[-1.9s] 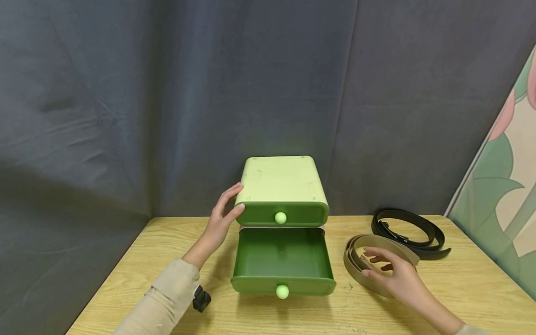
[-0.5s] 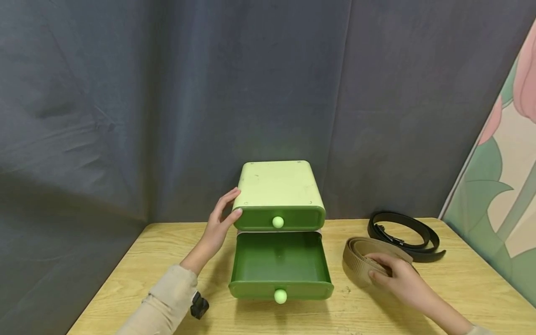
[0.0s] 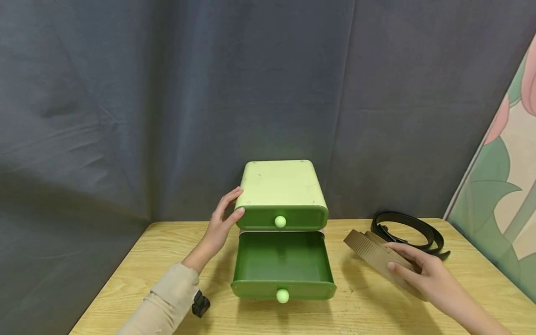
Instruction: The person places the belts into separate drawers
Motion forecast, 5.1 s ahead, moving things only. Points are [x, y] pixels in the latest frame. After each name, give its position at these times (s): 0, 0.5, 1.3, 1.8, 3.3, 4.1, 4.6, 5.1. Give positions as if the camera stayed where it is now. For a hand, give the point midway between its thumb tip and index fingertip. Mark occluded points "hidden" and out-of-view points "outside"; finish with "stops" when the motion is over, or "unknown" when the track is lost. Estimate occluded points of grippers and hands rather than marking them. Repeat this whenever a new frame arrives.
tan woven belt: [381, 260] [380, 257] [332, 266] [311, 270] [278, 260] [283, 253] stops
right hand: [391, 253] [399, 253] [337, 274] [310, 276] [287, 271] [298, 265] [315, 262] [340, 269]

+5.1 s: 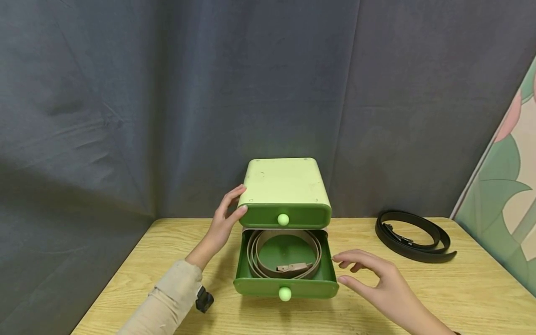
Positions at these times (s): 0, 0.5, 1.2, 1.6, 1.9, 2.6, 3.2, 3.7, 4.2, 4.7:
green drawer with round knob: [286, 275] [286, 275] [286, 275] [285, 275] [285, 267] [285, 254] [285, 246] [285, 244] [283, 241] [284, 239]
right hand: [343, 268] [352, 275] [338, 282] [335, 280] [334, 271] [332, 253] [330, 239] [328, 236] stops

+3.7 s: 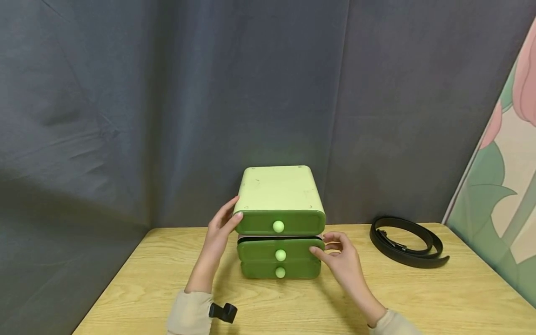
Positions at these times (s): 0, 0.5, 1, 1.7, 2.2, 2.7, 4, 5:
left hand: [246, 205] [246, 206] [246, 205] [245, 206] [245, 222] [251, 230] stops
right hand: [323, 242] [322, 240] [322, 240] [322, 239] [323, 239] [330, 242] [292, 272] [285, 271]

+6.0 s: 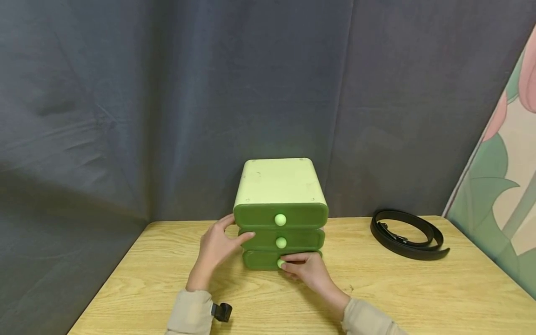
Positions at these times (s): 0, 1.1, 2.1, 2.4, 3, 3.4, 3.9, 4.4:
green drawer with round knob: [281, 261] [282, 272] [284, 285] stops
right hand: [287, 263] [288, 285] [294, 317] [301, 316] [328, 286] [346, 271] [364, 252] [378, 235]

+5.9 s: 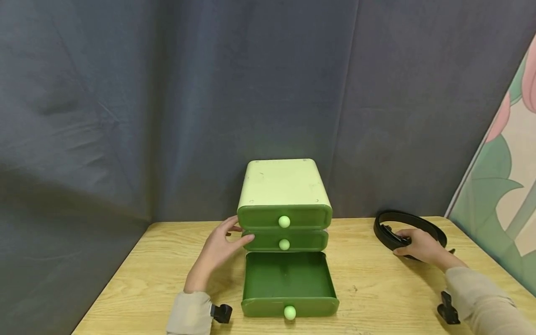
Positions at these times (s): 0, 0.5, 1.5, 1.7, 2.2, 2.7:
black leather belt: [410, 235] [408, 234] [394, 235] [394, 239] [393, 248] [383, 261]
right hand: [400, 244] [396, 239] [398, 242] [399, 247] [399, 260] [390, 278]

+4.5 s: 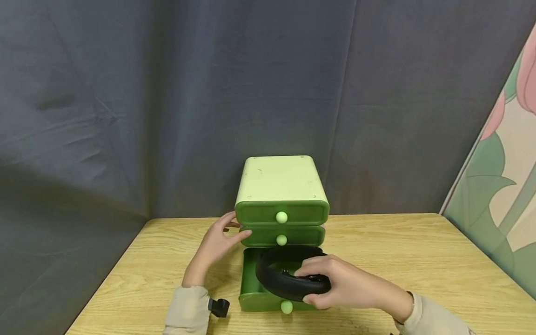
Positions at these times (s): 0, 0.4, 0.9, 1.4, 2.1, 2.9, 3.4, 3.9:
black leather belt: [293, 274] [284, 273] [283, 268] [275, 268] [275, 268] [276, 271] [281, 270] [281, 270]
right hand: [303, 293] [294, 289] [288, 278] [279, 277] [278, 279] [285, 288] [299, 271] [325, 277]

